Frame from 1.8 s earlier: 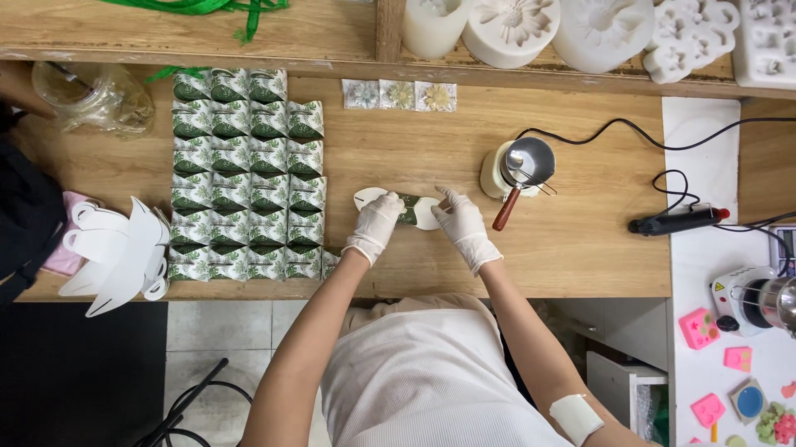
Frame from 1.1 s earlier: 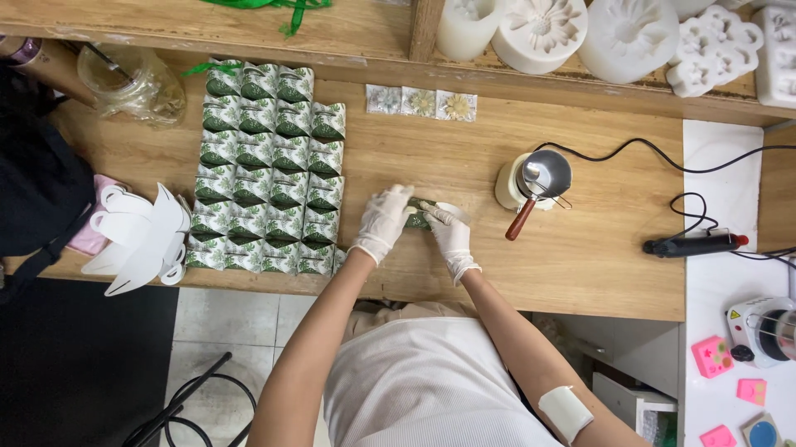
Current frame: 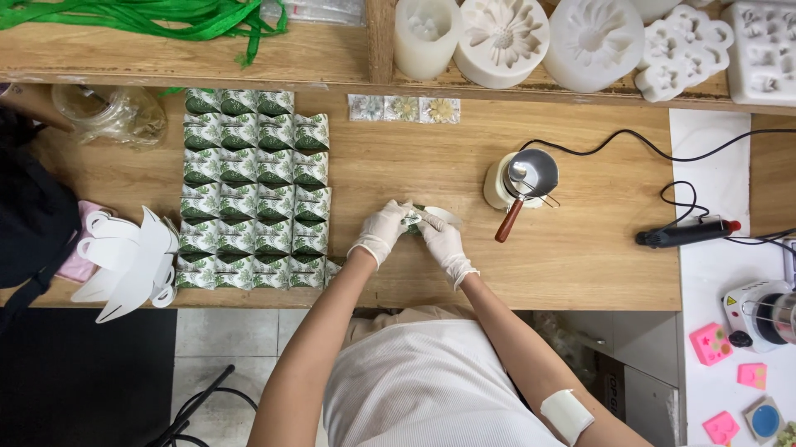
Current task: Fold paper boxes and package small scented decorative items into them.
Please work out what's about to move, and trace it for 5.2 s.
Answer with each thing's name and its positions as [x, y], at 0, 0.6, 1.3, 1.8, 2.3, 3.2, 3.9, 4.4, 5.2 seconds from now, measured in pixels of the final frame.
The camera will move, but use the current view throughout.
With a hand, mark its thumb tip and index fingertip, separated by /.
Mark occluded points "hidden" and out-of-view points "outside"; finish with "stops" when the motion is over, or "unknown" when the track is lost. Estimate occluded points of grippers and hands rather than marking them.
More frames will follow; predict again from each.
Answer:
green leaf-print paper box: [414, 217] [418, 216] [416, 210] [420, 216] [417, 211] [422, 215] [428, 215] stops
left hand: [405, 225]/[411, 204] [410, 226]/[413, 194] [397, 242]/[366, 224] [374, 206]/[377, 211] [408, 212]/[403, 191] [418, 216]/[423, 213] [423, 213]/[423, 209] stops
right hand: [418, 222]/[417, 212] [424, 215]/[426, 219] [424, 199]/[428, 194] [438, 203]/[434, 197] [424, 205]/[425, 199] [431, 211]/[435, 215] [435, 208]/[442, 220] [436, 205]/[441, 217] [434, 207]/[432, 211]

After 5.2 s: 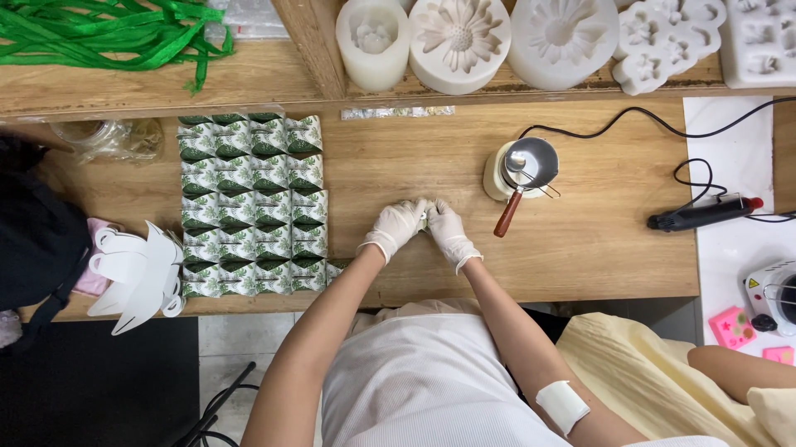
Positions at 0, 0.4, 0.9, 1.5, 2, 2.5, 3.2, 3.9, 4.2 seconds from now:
green leaf-print paper box: [425, 215] [424, 215] [425, 219] [423, 216] [420, 222] [402, 213] [294, 108] [273, 109] [273, 109]
left hand: [419, 214]/[416, 204] [416, 214]/[416, 204] [421, 224]/[419, 205] [421, 224]/[421, 223] [407, 222]/[412, 220] [362, 224]/[361, 215] [280, 360]/[291, 344] [310, 266]/[291, 266] [357, 271]/[350, 270]
right hand: [427, 203]/[426, 206] [431, 200]/[429, 208] [427, 210]/[434, 216] [429, 219]/[432, 217] [444, 208]/[447, 219] [409, 208]/[411, 201] [295, 92]/[298, 87] [246, 129]/[241, 111] [284, 175]/[275, 152]

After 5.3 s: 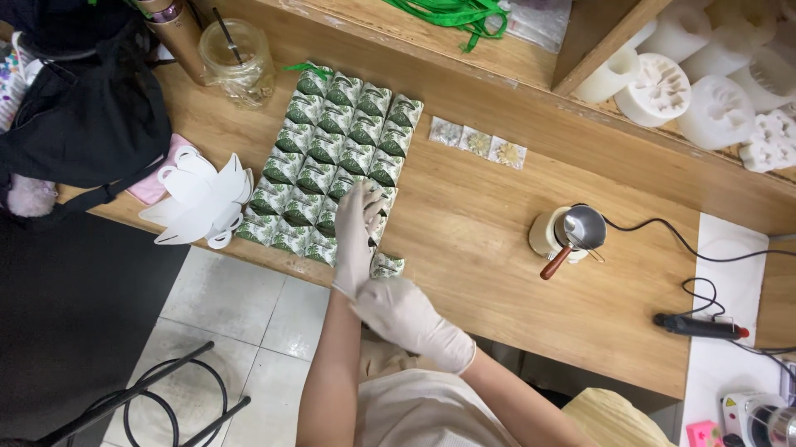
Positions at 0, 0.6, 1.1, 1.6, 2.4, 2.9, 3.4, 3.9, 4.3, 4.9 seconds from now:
green leaf-print paper box: [200, 200] [200, 200] [205, 188] [231, 164] [479, 236] [486, 214] [486, 214] [486, 214] [486, 214] [496, 246]
clear packet with pale green flower: [475, 142] [475, 142] [475, 142] [475, 142] [475, 142] [475, 142] [493, 153] [494, 188] [477, 257] [480, 259]
left hand: [355, 186]/[365, 185] [274, 244]/[252, 205] [227, 224]/[235, 211] [239, 189]/[240, 185] [472, 285]/[466, 270] unknown
right hand: [357, 309]/[366, 305] [354, 322]/[362, 316] [426, 293]/[426, 292] [461, 271]/[458, 278] [522, 213]/[523, 213] [490, 132]/[492, 117] [489, 154]/[499, 139] [499, 192]/[503, 189] [478, 257]/[484, 257] [493, 248]/[518, 235]

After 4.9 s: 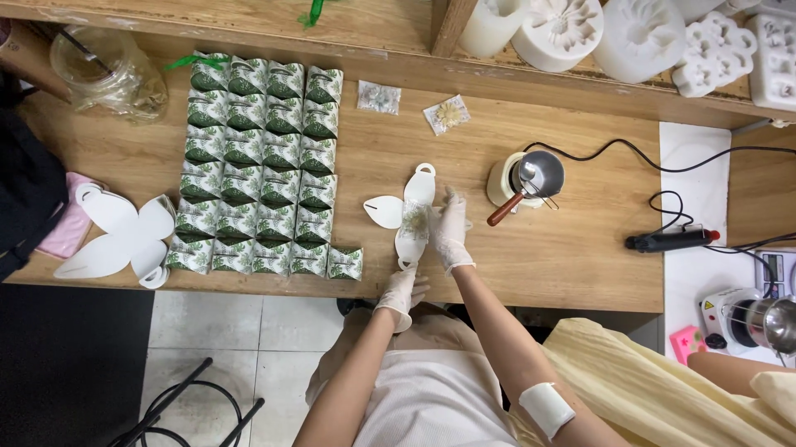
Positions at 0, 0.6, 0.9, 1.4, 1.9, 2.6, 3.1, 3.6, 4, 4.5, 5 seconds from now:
green leaf-print paper box: [413, 217] [414, 224] [419, 216] [431, 203] [436, 195] [429, 193] [421, 206] [428, 201] [428, 199] [426, 202] [438, 198]
left hand: [415, 261]/[421, 272] [394, 228]/[380, 218] [397, 229]/[387, 215] [422, 238]/[409, 192] [421, 234]/[421, 191] [412, 220]/[422, 188] [403, 221]/[408, 210] [405, 216]/[403, 217] [391, 218]/[393, 182] [396, 227]/[400, 195] [404, 227]/[416, 208]
right hand: [424, 210]/[447, 189] [427, 229]/[438, 225] [429, 228]/[441, 227] [434, 225]/[438, 204] [426, 231]/[432, 200] [412, 219]/[421, 204] [411, 224]/[412, 212] [416, 225]/[420, 214] [416, 228]/[420, 221] [422, 226]/[420, 219] [422, 222]/[422, 217]

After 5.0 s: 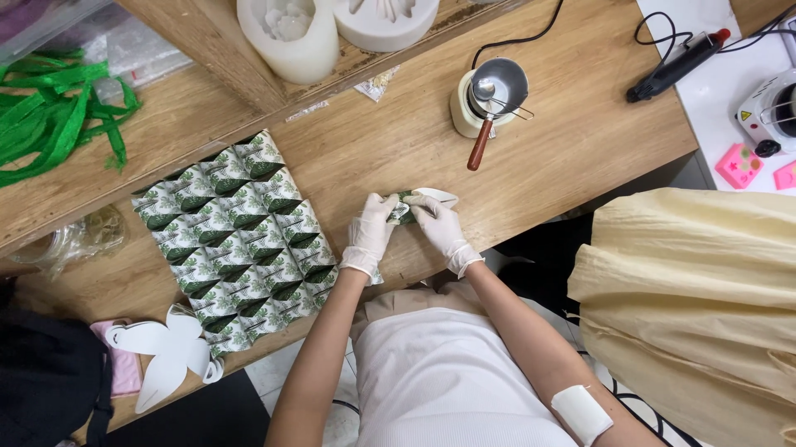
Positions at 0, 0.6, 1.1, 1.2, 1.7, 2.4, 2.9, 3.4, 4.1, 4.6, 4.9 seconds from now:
green leaf-print paper box: [403, 207] [403, 207] [401, 207] [401, 207] [394, 204] [400, 189] stops
left hand: [396, 222]/[398, 197] [394, 218]/[396, 193] [390, 213]/[396, 210] [388, 214]/[395, 210] [379, 197]/[391, 189] [347, 191]/[352, 176] [395, 192]/[389, 170] [397, 195]/[391, 165] [392, 200]/[397, 198] [388, 205]/[387, 200] [343, 215]/[335, 226]
right hand: [411, 209]/[410, 203] [408, 207]/[413, 207] [409, 206]/[411, 203] [408, 207]/[411, 206] [419, 201]/[399, 178] [408, 194]/[408, 186] [409, 193]/[408, 183] [408, 189]/[416, 187] [412, 190]/[421, 193] [419, 189]/[428, 193] [399, 207]/[394, 192]

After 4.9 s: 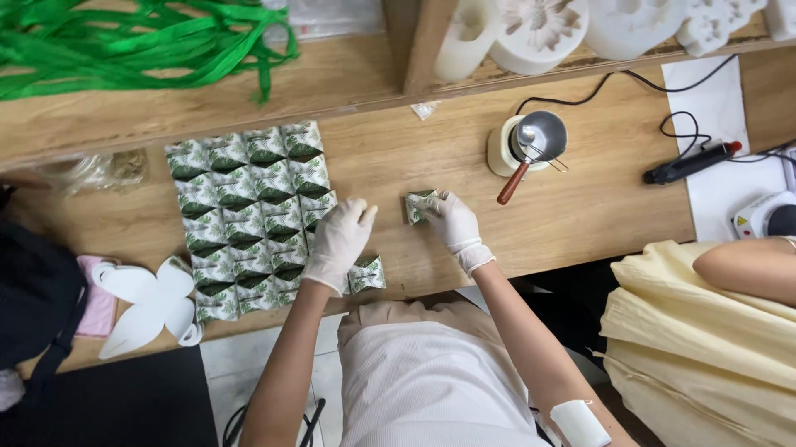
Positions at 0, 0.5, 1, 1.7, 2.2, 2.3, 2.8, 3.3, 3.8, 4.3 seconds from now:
green leaf-print paper box: [422, 206] [377, 230] [368, 229] stops
flat petal-shaped paper box blank: [152, 302] [152, 302] [152, 302] [131, 305] [74, 329] [34, 336] [406, 205] [441, 207] [427, 215] [433, 223]
left hand: [374, 210]/[362, 219] [258, 289]/[255, 297] [212, 329]/[208, 330] [177, 322]/[173, 321] [78, 337]/[81, 328] [34, 343]/[39, 336] [403, 270]/[412, 246] [427, 254]/[428, 238] [412, 254]/[405, 245] [423, 255]/[405, 235]
right hand: [424, 216]/[422, 202] [368, 239]/[366, 234] [348, 246]/[351, 236] [377, 261]/[379, 243] [376, 260]/[373, 246] [378, 260]/[375, 247] [463, 215]/[458, 203] [452, 101]/[465, 90] [425, 89]/[445, 67] [428, 88]/[454, 64]

